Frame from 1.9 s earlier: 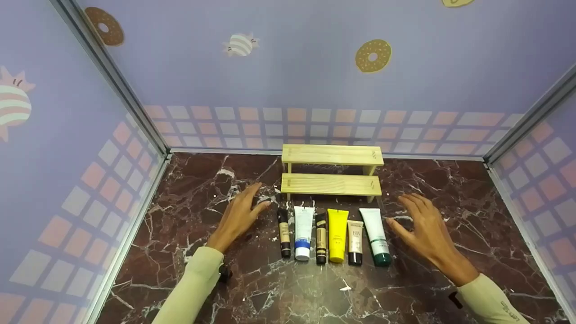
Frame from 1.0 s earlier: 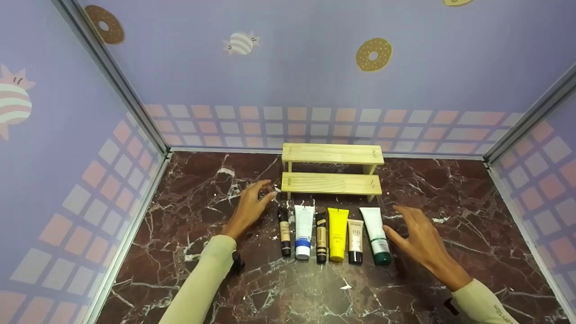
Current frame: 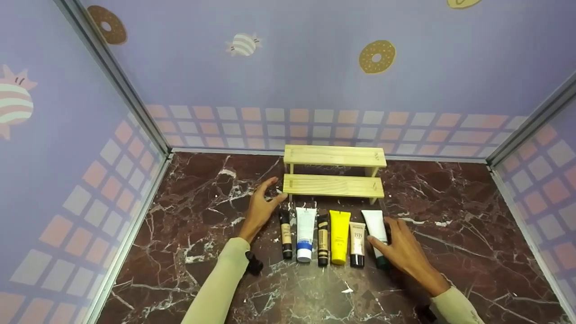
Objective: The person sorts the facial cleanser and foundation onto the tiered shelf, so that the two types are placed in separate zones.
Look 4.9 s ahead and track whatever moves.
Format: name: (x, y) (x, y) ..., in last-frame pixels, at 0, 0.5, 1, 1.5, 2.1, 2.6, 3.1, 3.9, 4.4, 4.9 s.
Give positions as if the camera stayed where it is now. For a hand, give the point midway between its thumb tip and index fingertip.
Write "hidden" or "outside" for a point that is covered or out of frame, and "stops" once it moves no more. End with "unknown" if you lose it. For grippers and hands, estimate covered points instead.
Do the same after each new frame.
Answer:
white tube with dark green cap: (377, 238) (377, 237) (377, 237) (377, 237) (377, 238) (376, 237) (377, 237) (377, 237) (384, 232) (390, 225)
right hand: (374, 224) (372, 223) (370, 225) (372, 224) (372, 224) (373, 225) (373, 225) (374, 225) (381, 221) (389, 213)

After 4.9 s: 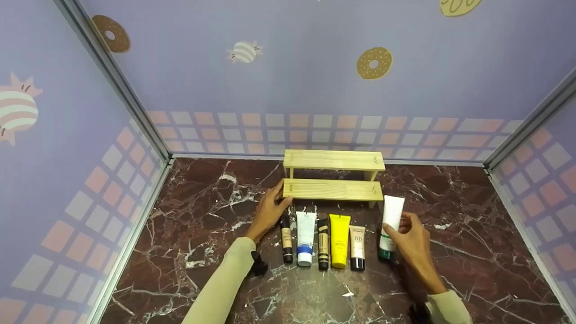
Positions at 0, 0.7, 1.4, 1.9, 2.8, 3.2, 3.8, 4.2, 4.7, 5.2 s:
white tube with dark green cap: (390, 228) (389, 214) (382, 201) (377, 193) (367, 178) (359, 167) (346, 154) (338, 148) (328, 144) (322, 140)
right hand: (389, 216) (389, 204) (381, 193) (376, 187) (364, 173) (356, 161) (343, 149) (334, 144) (325, 138) (319, 135)

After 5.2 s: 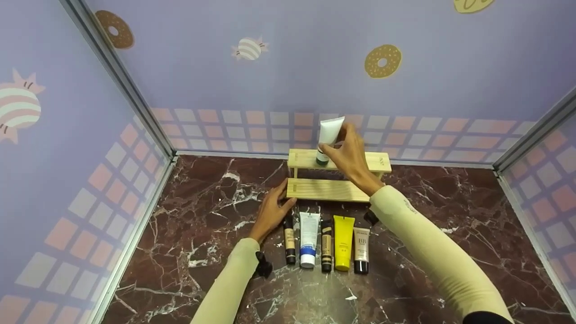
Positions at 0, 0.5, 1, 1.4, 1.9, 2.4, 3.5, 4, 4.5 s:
white tube with dark green cap: (328, 140) (321, 139) (317, 136) stops
right hand: (324, 134) (318, 132) (313, 130) (312, 132) (314, 134) (326, 147) (338, 185) (341, 200) (345, 209)

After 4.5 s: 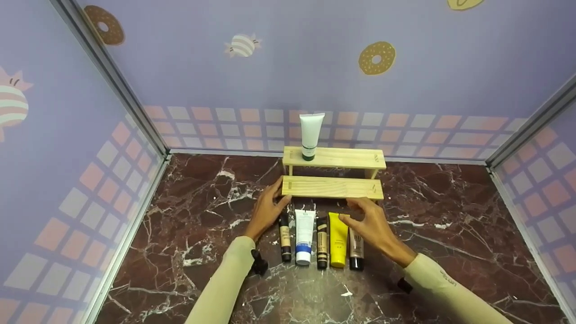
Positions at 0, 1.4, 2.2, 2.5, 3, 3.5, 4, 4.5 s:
yellow tube: (338, 239) (338, 239) (339, 240) (339, 240) (341, 237) (343, 233) (346, 227) (346, 224)
right hand: (340, 206) (340, 220) (338, 222) (339, 222) (341, 223) (341, 217) (345, 210) (346, 210)

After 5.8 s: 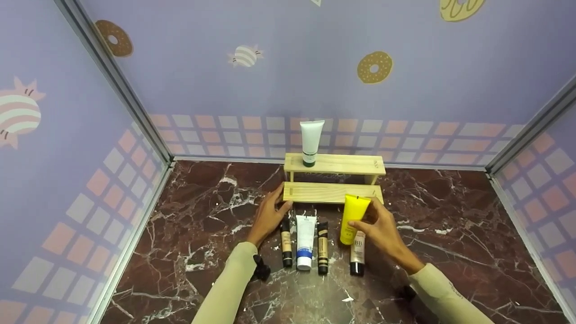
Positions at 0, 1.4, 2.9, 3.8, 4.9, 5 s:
yellow tube: (352, 220) (361, 199) (360, 172) (356, 153) (345, 146) (345, 146)
right hand: (350, 208) (360, 191) (359, 164) (354, 145) (344, 136) (343, 136)

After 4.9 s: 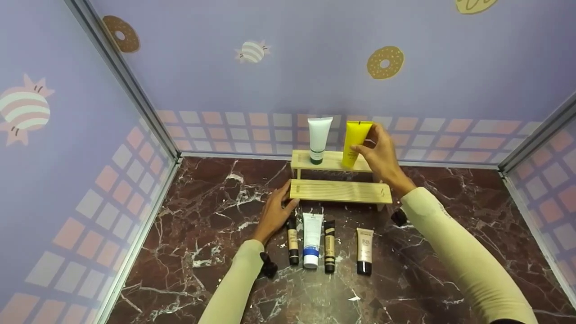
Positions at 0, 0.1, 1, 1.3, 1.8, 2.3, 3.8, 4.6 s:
right hand: (352, 134) (351, 133) (348, 137) (351, 139) (358, 147) (353, 164) (335, 200) (324, 213)

